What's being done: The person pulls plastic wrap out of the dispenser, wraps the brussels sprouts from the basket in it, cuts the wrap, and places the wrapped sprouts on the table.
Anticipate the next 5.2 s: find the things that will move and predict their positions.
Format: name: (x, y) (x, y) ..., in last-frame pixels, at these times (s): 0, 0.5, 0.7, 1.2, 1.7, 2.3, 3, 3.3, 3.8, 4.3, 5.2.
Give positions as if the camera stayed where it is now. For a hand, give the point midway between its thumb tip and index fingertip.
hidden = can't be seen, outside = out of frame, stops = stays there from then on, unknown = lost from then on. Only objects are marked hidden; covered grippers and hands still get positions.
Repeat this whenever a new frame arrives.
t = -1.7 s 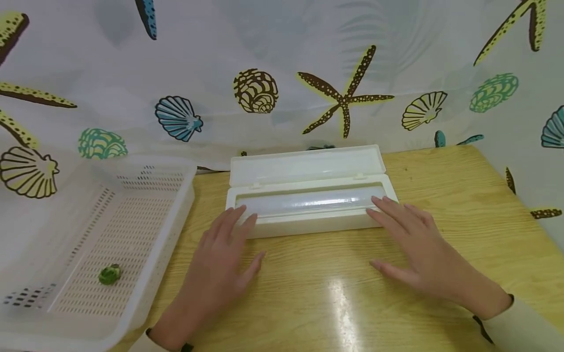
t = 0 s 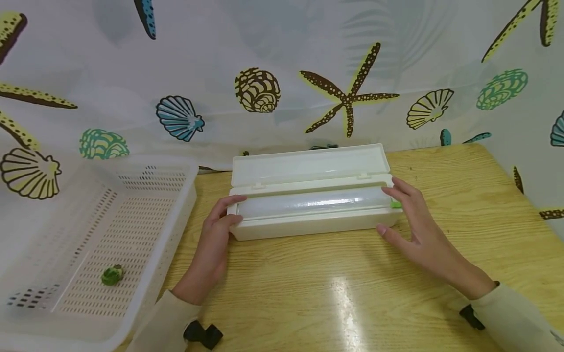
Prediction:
left hand: (232, 203) (237, 205) (238, 205) (236, 200) (234, 194) (234, 188) stops
right hand: (357, 204) (357, 204) (357, 203) (357, 201) (353, 200) (354, 198) (352, 195) (356, 194) (356, 189) (356, 186) (362, 184)

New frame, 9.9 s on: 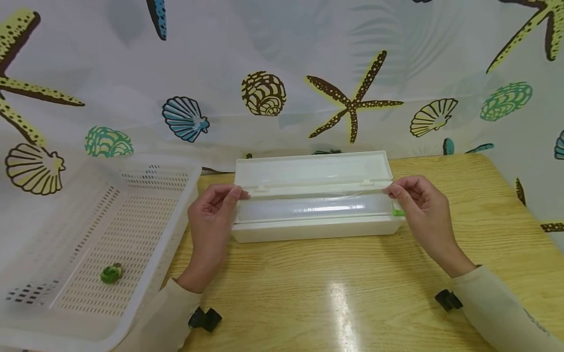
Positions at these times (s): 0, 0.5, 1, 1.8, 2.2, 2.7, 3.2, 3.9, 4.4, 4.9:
left hand: (230, 188) (228, 187) (226, 187) (223, 186) (222, 186) (220, 187) (218, 186) (216, 186) (213, 187) (212, 189)
right hand: (367, 187) (370, 186) (372, 184) (376, 180) (377, 179) (380, 178) (383, 177) (386, 177) (390, 177) (392, 178)

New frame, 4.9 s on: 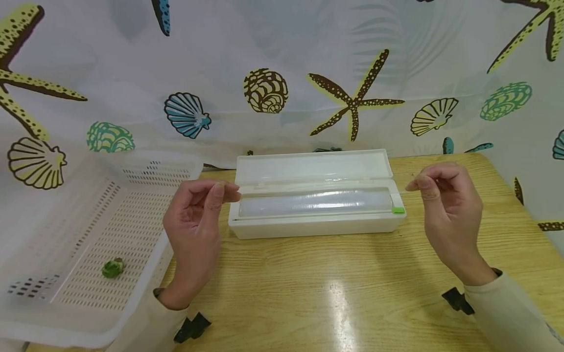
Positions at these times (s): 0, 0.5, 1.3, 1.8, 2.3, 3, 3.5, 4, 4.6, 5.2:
clear plastic wrap sheet: (319, 193) (319, 195) (319, 202) (320, 212) (318, 230) (319, 246) (321, 255) (321, 261) (324, 266) (322, 267)
left hand: (214, 185) (210, 189) (206, 195) (206, 208) (207, 225) (217, 260) (226, 285) (227, 295) (227, 302) (232, 302)
right hand: (393, 176) (396, 180) (402, 195) (402, 218) (385, 252) (381, 273) (387, 282) (387, 288) (383, 293) (375, 293)

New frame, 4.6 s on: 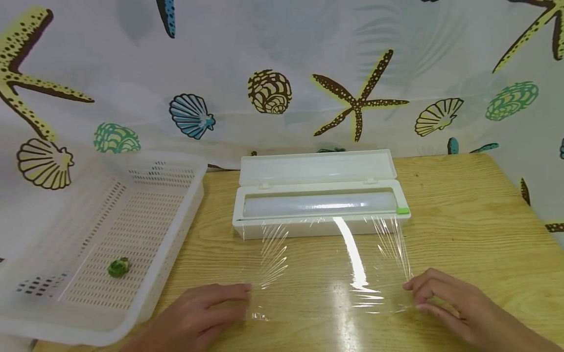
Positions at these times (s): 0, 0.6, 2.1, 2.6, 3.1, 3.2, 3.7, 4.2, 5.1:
left hand: (232, 301) (236, 301) (239, 298) (237, 302) (238, 297) (239, 294) (232, 270) (216, 253) (176, 228)
right hand: (388, 293) (379, 294) (372, 308) (378, 308) (376, 293) (376, 287) (377, 259) (383, 232) (384, 205)

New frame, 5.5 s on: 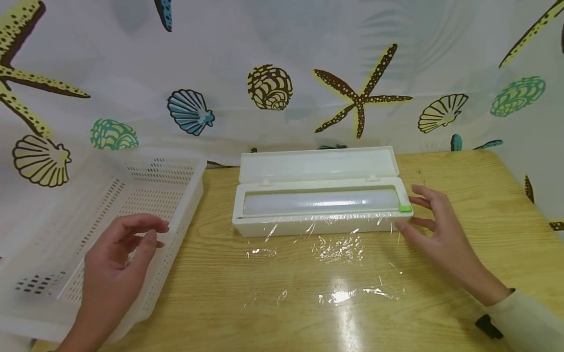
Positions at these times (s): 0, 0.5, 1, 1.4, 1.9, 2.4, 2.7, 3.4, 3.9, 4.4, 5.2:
green brussels sprout: (119, 265) (119, 265) (119, 265) (119, 265) (119, 265) (119, 265) (119, 265) (122, 263) (125, 260) (126, 246) (133, 236)
left hand: (157, 221) (145, 224) (143, 224) (135, 222) (125, 222) (125, 236) (129, 247) (126, 261) (131, 255) (130, 238) (138, 230)

